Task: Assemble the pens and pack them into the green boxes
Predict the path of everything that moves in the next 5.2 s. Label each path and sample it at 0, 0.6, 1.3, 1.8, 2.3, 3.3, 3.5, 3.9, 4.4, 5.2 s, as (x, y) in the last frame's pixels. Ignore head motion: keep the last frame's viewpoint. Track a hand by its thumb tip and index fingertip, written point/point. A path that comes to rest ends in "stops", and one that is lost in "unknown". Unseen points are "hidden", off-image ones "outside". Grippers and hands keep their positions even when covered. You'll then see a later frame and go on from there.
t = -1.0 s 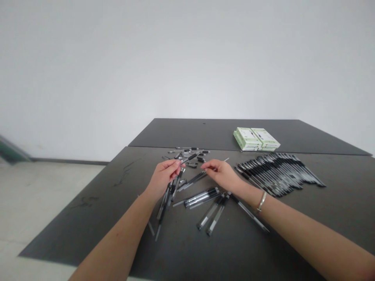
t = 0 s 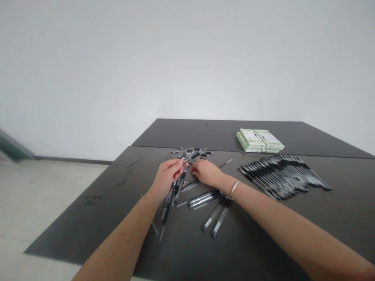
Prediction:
clear pen with black grip: (185, 162) (193, 169) (201, 177) (202, 178) stops
small silver pen tip: (193, 171) (217, 171) (231, 171) (231, 174) (228, 177) (225, 179) stops
left hand: (185, 160)/(187, 167) (194, 168)/(196, 172) (199, 176)/(202, 178) (201, 179)/(203, 181) stops
right hand: (194, 173)/(194, 173) (218, 169)/(218, 171) (234, 172)/(232, 169) (230, 178)/(228, 173) (228, 180)/(224, 176) (226, 177)/(228, 188) (229, 176)/(224, 180) (226, 179)/(224, 182) (224, 182)/(222, 179) (226, 181)/(223, 183)

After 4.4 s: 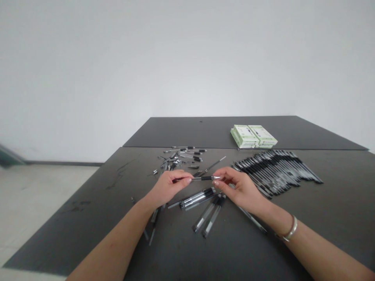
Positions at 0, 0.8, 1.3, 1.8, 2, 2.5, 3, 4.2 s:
clear pen with black grip: (193, 179) (193, 179) (194, 180) (194, 180) (194, 180) (193, 180) hidden (183, 168)
small silver pen tip: (216, 178) (216, 179) (215, 180) (216, 179) (216, 180) (215, 180) hidden (203, 164)
left hand: (191, 180)/(195, 181) (191, 180)/(195, 181) (191, 180)/(195, 181) (191, 178)/(194, 180) (191, 177)/(190, 189) (191, 178)/(190, 188) unknown
right hand: (215, 181)/(213, 178) (216, 180)/(214, 182) (216, 180)/(216, 186) (216, 179)/(216, 187) (216, 179)/(216, 187) (214, 180)/(217, 190) (208, 171)/(205, 171) (208, 171)/(209, 169)

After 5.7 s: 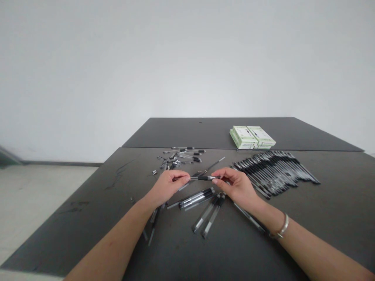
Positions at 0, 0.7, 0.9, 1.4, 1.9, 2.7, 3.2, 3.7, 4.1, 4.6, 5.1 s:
clear pen with black grip: (191, 179) (193, 178) (195, 178) (219, 165) (248, 173) (249, 182) stops
clear pen barrel with black grip: hidden hidden hidden (234, 190) (234, 190) (234, 190) (234, 190) (233, 190) (213, 188) (201, 187) (189, 179)
clear pen cap: (217, 179) (216, 177) (215, 176) (237, 158) (235, 162) hidden hidden hidden hidden hidden hidden
left hand: (191, 178)/(192, 182) (192, 177)/(193, 185) (193, 178)/(194, 181) (192, 181)/(193, 180) (188, 175)/(188, 175) (186, 172)/(185, 173) (187, 173)/(186, 175) (188, 174)/(188, 175) (195, 181)/(196, 183) (203, 193)/(204, 194) (190, 180)/(195, 184)
right hand: (213, 180)/(211, 177) (213, 179)/(213, 176) (213, 179)/(211, 174) (232, 159)/(229, 160) (237, 165)/(238, 169) (239, 174)/(241, 176) (227, 180)/(229, 181) (227, 181)/(230, 185) (212, 179)/(218, 187) (204, 181)/(207, 189) (217, 170)/(213, 170)

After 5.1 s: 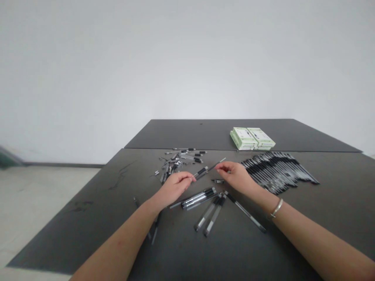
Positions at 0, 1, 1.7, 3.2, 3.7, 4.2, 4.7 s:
thin ink refill: (214, 165) (213, 165) (227, 163) (227, 164) (211, 176) (201, 180) hidden
right hand: (218, 171)/(215, 171) (214, 167)/(213, 168) (234, 153)/(235, 157) (236, 156)/(234, 159) (216, 174)/(212, 173) (219, 172)/(219, 171) (219, 172)/(219, 171)

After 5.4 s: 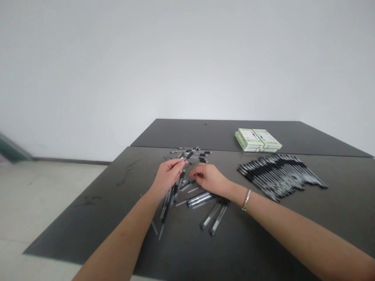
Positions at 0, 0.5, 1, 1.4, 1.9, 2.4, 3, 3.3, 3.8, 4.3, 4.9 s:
clear pen barrel with black grip: (183, 163) (183, 163) (184, 163) (185, 164) (195, 176) (198, 181) (200, 183) stops
small silver pen tip: hidden hidden hidden (192, 167) (221, 166) (227, 172) (224, 176) (222, 178) stops
left hand: (186, 162)/(189, 164) (186, 162)/(189, 164) (186, 163)/(189, 166) (189, 164)/(191, 165) (198, 175)/(200, 178) (203, 182)/(205, 185) (203, 183)/(207, 186) stops
right hand: (197, 177)/(189, 178) (184, 180)/(183, 182) (185, 177)/(182, 178) (195, 171)/(194, 173) (222, 169)/(219, 166) (226, 174)/(224, 170) (223, 179)/(220, 175) (221, 180)/(217, 177) (221, 180)/(219, 179) (221, 180)/(219, 179) (221, 180)/(221, 187)

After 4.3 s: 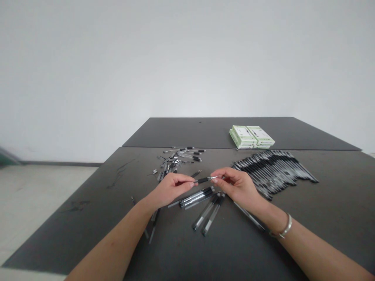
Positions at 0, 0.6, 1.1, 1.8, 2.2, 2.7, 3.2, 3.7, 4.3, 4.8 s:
right hand: (212, 180)/(211, 178) (212, 179)/(213, 187) (212, 181)/(210, 179) (212, 180)/(215, 191) (212, 182)/(210, 184) (212, 179)/(215, 193) (212, 183)/(212, 188) (212, 179)/(214, 193) (212, 182)/(215, 192) (213, 182)/(212, 186)

